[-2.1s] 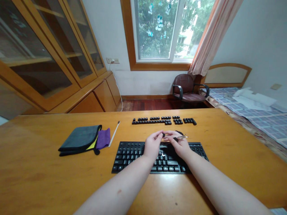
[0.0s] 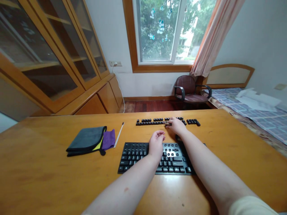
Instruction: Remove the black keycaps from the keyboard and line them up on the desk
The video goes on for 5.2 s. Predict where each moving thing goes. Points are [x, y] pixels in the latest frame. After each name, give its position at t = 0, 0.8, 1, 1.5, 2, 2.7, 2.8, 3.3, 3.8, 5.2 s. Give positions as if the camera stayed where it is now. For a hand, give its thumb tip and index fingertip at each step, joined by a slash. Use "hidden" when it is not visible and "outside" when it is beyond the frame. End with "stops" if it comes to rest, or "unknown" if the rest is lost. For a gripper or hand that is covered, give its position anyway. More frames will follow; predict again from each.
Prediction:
wire keycap puller with black handle: [170, 124] [170, 123] [170, 123] [170, 123] [170, 123] [169, 143] [168, 145] [166, 154] [183, 135] [182, 135]
black keycap: hidden hidden hidden hidden hidden hidden hidden hidden [172, 137] [166, 135]
left hand: [163, 135]/[163, 133] [163, 135]/[162, 133] [163, 135]/[163, 133] [163, 135]/[163, 133] [163, 135]/[163, 133] [160, 133]/[162, 133] [160, 133]/[162, 134] [159, 133]/[162, 133] [172, 140]/[170, 134] [165, 133]/[164, 130]
right hand: [166, 127]/[166, 126] [167, 126]/[167, 124] [168, 126]/[167, 124] [167, 125]/[168, 125] [167, 124]/[168, 124] [164, 142]/[166, 148] [163, 144]/[166, 150] [162, 157]/[164, 157] [176, 133]/[172, 136] [177, 133]/[173, 131]

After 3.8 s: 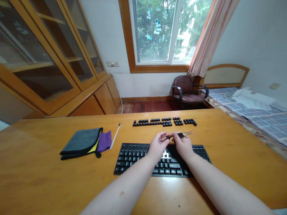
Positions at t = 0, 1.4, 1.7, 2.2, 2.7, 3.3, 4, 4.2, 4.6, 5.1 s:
black keyboard: [162, 160] [162, 160] [162, 160] [162, 160] [162, 160] [162, 160] [166, 163] [170, 165] [173, 161] [174, 160]
wire keycap puller with black handle: [180, 135] [179, 135] [173, 139] [164, 125] [164, 124] [164, 123] [169, 125] [174, 122] [187, 120] [179, 145]
black keycap: [169, 137] [163, 135] [164, 136] [161, 126] stops
left hand: [169, 140]/[167, 134] [162, 134]/[161, 130] [165, 134]/[162, 132] [153, 132]/[155, 132] [155, 133]/[156, 133] [155, 133]/[156, 133] [157, 134]/[160, 133] [173, 143]/[174, 139] [183, 173]/[178, 147] [180, 171]/[177, 145]
right hand: [173, 133]/[169, 136] [174, 133]/[170, 131] [166, 139]/[164, 136] [163, 127]/[161, 126] [162, 126]/[162, 126] [163, 126]/[163, 125] [166, 123]/[166, 127] [173, 121]/[170, 124] [188, 115]/[183, 123] [174, 147]/[174, 149]

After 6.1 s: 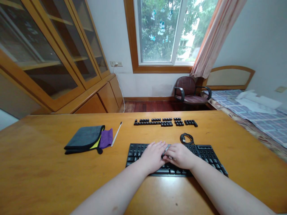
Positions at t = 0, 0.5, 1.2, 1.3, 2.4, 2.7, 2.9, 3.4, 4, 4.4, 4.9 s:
wire keycap puller with black handle: [166, 153] [171, 150] [175, 145] [175, 146] [174, 144] [176, 146] [176, 148] [174, 153] [176, 151] [177, 148] [178, 147]
black keycap: hidden hidden [160, 149] [159, 148] [160, 146] [163, 144] [163, 145] [163, 146] [164, 146] [157, 135] [157, 128]
left hand: [168, 160]/[169, 146] [170, 161]/[170, 146] [166, 151]/[167, 146] [166, 150]/[167, 146] [165, 147]/[166, 144] [162, 145]/[164, 143] [163, 146]/[165, 142] [163, 147]/[164, 143] [162, 147]/[164, 144] [157, 137]/[158, 134] [157, 129]/[158, 128]
right hand: [165, 158]/[165, 158] [165, 152]/[164, 152] [168, 146]/[165, 147] [168, 147]/[165, 147] [166, 145]/[163, 144] [168, 148]/[165, 145] [168, 151]/[164, 147] [168, 154]/[163, 151] [169, 151]/[166, 150] [170, 147]/[170, 149] [171, 146]/[171, 149]

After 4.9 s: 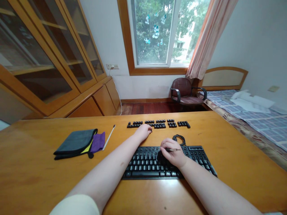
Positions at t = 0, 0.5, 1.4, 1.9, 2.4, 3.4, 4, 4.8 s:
wire keycap puller with black handle: [168, 149] [169, 150] [168, 149] [163, 149] [162, 150] [170, 143] [168, 144] [166, 143]
left hand: [151, 132]/[152, 130] [153, 128]/[154, 128] [152, 127]/[152, 125] [151, 166]/[149, 150] [156, 164]/[153, 148] [157, 167]/[156, 149] [157, 150]/[159, 145] [156, 149]/[160, 145]
right hand: [162, 148]/[162, 152] [162, 148]/[161, 152] [161, 148]/[161, 152] [156, 151]/[156, 151] [157, 154]/[159, 154] [165, 143]/[161, 144] [162, 145]/[158, 145] [161, 145]/[157, 148]

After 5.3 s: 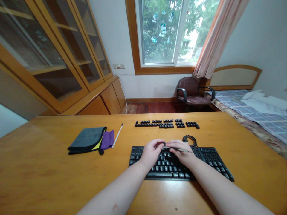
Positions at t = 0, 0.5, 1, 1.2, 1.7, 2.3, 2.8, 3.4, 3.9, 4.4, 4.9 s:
black keycap: [164, 145] [163, 145] [161, 140] [160, 141] [156, 133] [158, 130] [157, 130] [157, 127] stops
left hand: [163, 144]/[165, 142] [164, 146]/[163, 142] [161, 143]/[162, 138] [162, 144]/[161, 139] [154, 134]/[159, 131] [158, 130]/[160, 129] [158, 133]/[158, 129] [158, 130]/[157, 127] stops

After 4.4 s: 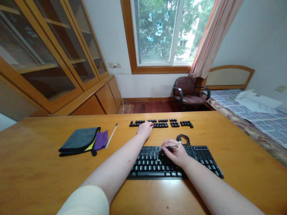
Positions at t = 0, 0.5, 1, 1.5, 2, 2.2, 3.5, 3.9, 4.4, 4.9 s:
wire keycap puller with black handle: [170, 148] [170, 149] [170, 147] [163, 149] [155, 158] [157, 154] [168, 145] [167, 146] [168, 142] [170, 140]
black keycap: hidden hidden hidden hidden hidden hidden [157, 148] [155, 150] [152, 141] [149, 134]
left hand: [153, 126]/[153, 126] [152, 127]/[153, 127] [152, 125]/[152, 124] [155, 162]/[156, 148] [157, 163]/[157, 148] [157, 164]/[157, 148] [157, 150]/[158, 146] [158, 152]/[158, 149] [158, 152]/[161, 147] [148, 137]/[151, 134]
right hand: [164, 148]/[162, 150] [164, 148]/[162, 150] [164, 148]/[161, 149] [158, 152]/[158, 151] [154, 160]/[153, 159] [154, 158]/[153, 157] [162, 145]/[159, 146] [160, 148]/[158, 148] [162, 142]/[160, 146] [164, 140]/[162, 144]

